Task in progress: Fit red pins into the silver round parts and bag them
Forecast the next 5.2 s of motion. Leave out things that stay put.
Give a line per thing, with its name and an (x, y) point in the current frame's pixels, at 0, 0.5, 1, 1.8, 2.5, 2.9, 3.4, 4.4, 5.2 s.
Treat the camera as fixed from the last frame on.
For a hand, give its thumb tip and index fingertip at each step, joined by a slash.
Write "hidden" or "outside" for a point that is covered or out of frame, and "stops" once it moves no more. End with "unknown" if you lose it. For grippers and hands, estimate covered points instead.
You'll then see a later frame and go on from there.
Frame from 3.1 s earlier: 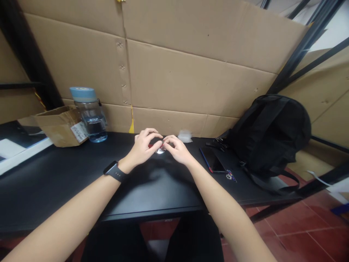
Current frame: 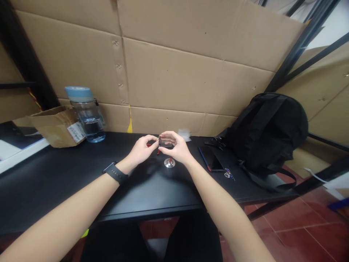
left hand: (160, 142)/(160, 143) (160, 142)/(160, 141) (161, 141)/(161, 140) (161, 143)/(159, 136) (162, 144)/(159, 138) (161, 143)/(159, 138) (161, 143)/(161, 143) (158, 143)/(157, 137) (160, 144)/(156, 135)
right hand: (160, 149)/(162, 136) (164, 148)/(167, 132) (165, 149)/(167, 131) (165, 150)/(166, 133) (165, 150)/(166, 133) (165, 150)/(165, 133) (164, 151)/(165, 134) (160, 150)/(163, 136) (160, 149)/(160, 143)

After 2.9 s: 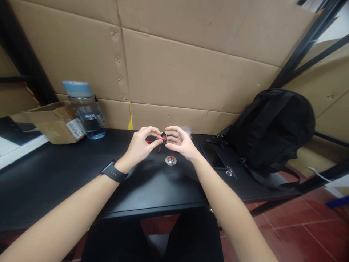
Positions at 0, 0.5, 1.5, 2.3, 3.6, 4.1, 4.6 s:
right hand: (167, 147)/(167, 130) (166, 148)/(166, 131) (162, 148)/(164, 133) (161, 147)/(161, 140) (165, 141)/(164, 144) (167, 138)/(166, 141) (165, 138)/(165, 140)

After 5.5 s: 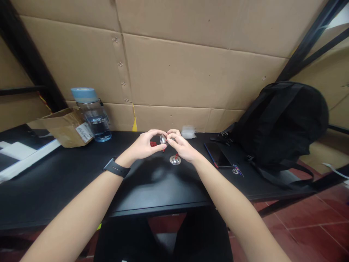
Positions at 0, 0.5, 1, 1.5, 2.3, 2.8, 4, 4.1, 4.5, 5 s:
silver round part: (175, 160) (175, 160) (175, 160) (176, 159) (169, 142) (168, 140) (184, 132) (182, 136) (180, 155) (185, 158)
silver round part: (163, 140) (162, 141) (166, 150) (163, 149) (166, 142) (166, 140) (182, 132) (180, 136) (178, 155) (184, 160)
red pin: (177, 156) (177, 156) (177, 156) (179, 154) (175, 147) (173, 141) (189, 133) (186, 137) (183, 152) (188, 154)
red pin: (166, 140) (167, 142) (166, 146) (159, 147) (162, 144) hidden (179, 132) (176, 138) (176, 160) hidden
small clear plastic bag: hidden hidden hidden (171, 140) hidden hidden (175, 151) (177, 151) (172, 154) (176, 153)
left hand: (166, 146)/(168, 137) (164, 148)/(165, 137) (169, 148)/(168, 149) (161, 147)/(161, 149) (167, 142)/(163, 143) (168, 141)/(164, 141) (172, 159)/(172, 151) (172, 159)/(172, 152) (168, 154)/(167, 155) (170, 163)/(179, 163)
right hand: (167, 139)/(167, 142) (169, 139)/(168, 141) (169, 144)/(169, 145) (178, 159)/(177, 159) (168, 140)/(171, 141) (166, 146)/(164, 136) (182, 137)/(180, 127) (181, 142)/(178, 132) (183, 163)/(177, 155) (188, 166)/(187, 160)

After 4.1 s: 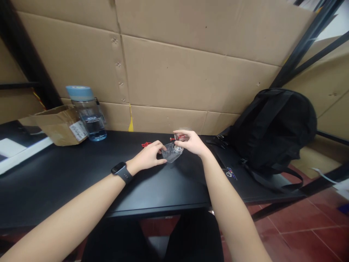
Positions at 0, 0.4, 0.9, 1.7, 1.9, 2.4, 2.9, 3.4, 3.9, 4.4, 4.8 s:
silver round part: (176, 138) (173, 156) (179, 160) (174, 154) (173, 153) (170, 154) (173, 153) (176, 151) (174, 152) (172, 153) (158, 143)
silver round part: (174, 138) (172, 157) (178, 161) (172, 155) hidden hidden hidden hidden hidden hidden hidden
red pin: (181, 138) (177, 154) (182, 156) (176, 154) hidden hidden hidden hidden hidden hidden hidden
red pin: (171, 139) (170, 161) hidden hidden hidden hidden hidden hidden hidden hidden hidden
small clear plastic bag: (171, 153) (167, 155) (170, 154) (166, 152) (165, 151) (165, 152) (166, 155) (167, 156) (166, 147) (167, 154) (165, 146)
left hand: (167, 160)/(166, 153) (163, 156)/(162, 156) (164, 164)/(173, 165) (164, 168)/(172, 162) (164, 168)/(172, 162) (164, 169)/(172, 165) (162, 170)/(172, 166) (156, 158)/(162, 155) (160, 150)/(158, 154) (157, 153)/(161, 151) (162, 148)/(160, 141)
right hand: (175, 144)/(173, 134) (176, 165)/(171, 157) (182, 168)/(181, 162) (176, 160)/(177, 152) (175, 162)/(178, 155) (177, 162)/(176, 158) (167, 151)/(170, 147) (174, 158)/(171, 155) (174, 150)/(176, 152) (170, 159)/(168, 154) (168, 149)/(166, 142)

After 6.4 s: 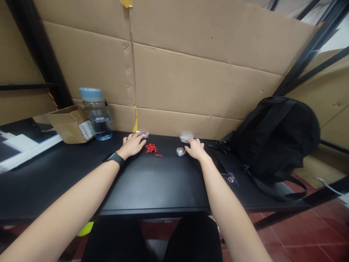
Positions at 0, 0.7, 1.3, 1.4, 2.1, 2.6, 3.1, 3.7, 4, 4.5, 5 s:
silver round part: (181, 151) (181, 150) (180, 146) (172, 142) (163, 143) (164, 143) (164, 143) (167, 155) (169, 160) (169, 163) (169, 163)
red pin: (159, 156) (161, 155) (161, 146) (162, 145) (161, 142) hidden hidden (169, 152) (170, 157) (170, 162) (170, 162)
small clear plastic bag: (187, 139) (166, 147) stops
left hand: (146, 140)/(147, 138) (160, 153)/(159, 155) (161, 146)/(161, 146) (162, 144)/(163, 145) (163, 144)/(163, 146) (163, 143)/(163, 145) (161, 145)/(164, 145) (170, 159)/(170, 153) (152, 146)/(156, 144) (154, 150)/(156, 148) (153, 146)/(154, 146)
right hand: (186, 146)/(184, 142) (180, 154)/(177, 148) (180, 149)/(178, 147) (175, 146)/(174, 140) (162, 149)/(165, 138) (162, 149)/(166, 141) (166, 144)/(166, 147) (170, 150)/(171, 152) (171, 157)/(171, 157) (180, 154)/(180, 146) (179, 153)/(179, 149)

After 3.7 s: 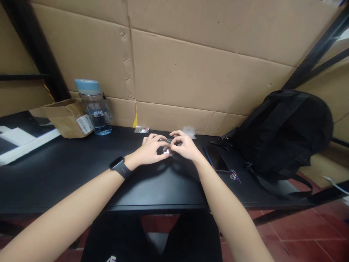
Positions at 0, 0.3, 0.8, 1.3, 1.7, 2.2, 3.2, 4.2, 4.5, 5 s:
silver round part: (167, 151) (169, 156) (169, 160) stops
silver round part: hidden hidden (181, 148) (181, 147) (181, 147) (181, 147) (164, 137) (165, 138) (166, 139) (167, 145)
red pin: (170, 148) (171, 153) (170, 158) stops
red pin: hidden hidden hidden (155, 143) (159, 148) (161, 140) (163, 138) (163, 138) (162, 139) (160, 141)
left hand: (170, 155)/(170, 149) (152, 142)/(156, 140) (155, 146)/(156, 144) (153, 142)/(154, 142) (159, 150)/(159, 151) (166, 143)/(163, 143) (167, 140)/(164, 138) (165, 139)/(165, 141) (164, 138)/(164, 140) (167, 141)/(168, 140)
right hand: (171, 147)/(171, 148) (171, 153)/(172, 154) (181, 150)/(181, 142) (180, 149)/(180, 145) (180, 148)/(180, 145) (180, 148)/(182, 144) (164, 143)/(166, 135) (165, 145)/(167, 138) (169, 139)/(167, 139) (168, 142)/(168, 144)

